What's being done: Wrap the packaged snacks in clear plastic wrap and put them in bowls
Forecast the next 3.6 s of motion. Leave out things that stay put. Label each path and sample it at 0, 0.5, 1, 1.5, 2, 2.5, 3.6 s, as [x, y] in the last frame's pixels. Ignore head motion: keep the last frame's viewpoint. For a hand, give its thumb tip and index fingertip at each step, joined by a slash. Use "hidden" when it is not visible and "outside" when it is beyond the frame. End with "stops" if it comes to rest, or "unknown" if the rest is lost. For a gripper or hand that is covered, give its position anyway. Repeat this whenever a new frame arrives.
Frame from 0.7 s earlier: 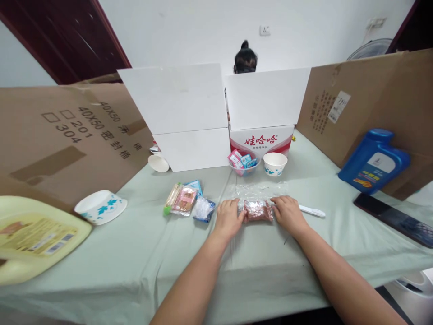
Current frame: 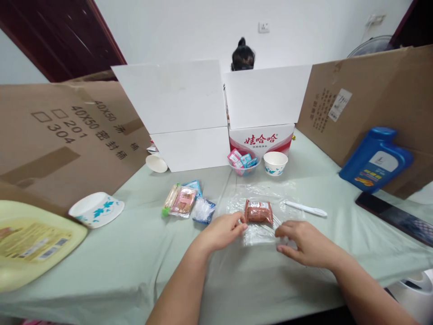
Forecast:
red-brown snack packet: [259, 212] [259, 212] [257, 211] [246, 155] [251, 159] stops
clear plastic wrap sheet: [260, 217] [262, 227] [266, 231] [266, 229] [259, 235] [267, 239] [281, 240]
left hand: [245, 227]/[246, 228] [250, 247]/[251, 210] [248, 251]/[247, 203] [246, 249]/[247, 210] [245, 224]/[242, 212] [245, 222]/[242, 205] [252, 228]/[254, 218]
right hand: [280, 244]/[278, 240] [301, 267]/[302, 268] [266, 215]/[253, 203] [249, 153]/[242, 145] [251, 226]/[249, 210] [284, 215]/[284, 201] [299, 225]/[288, 221]

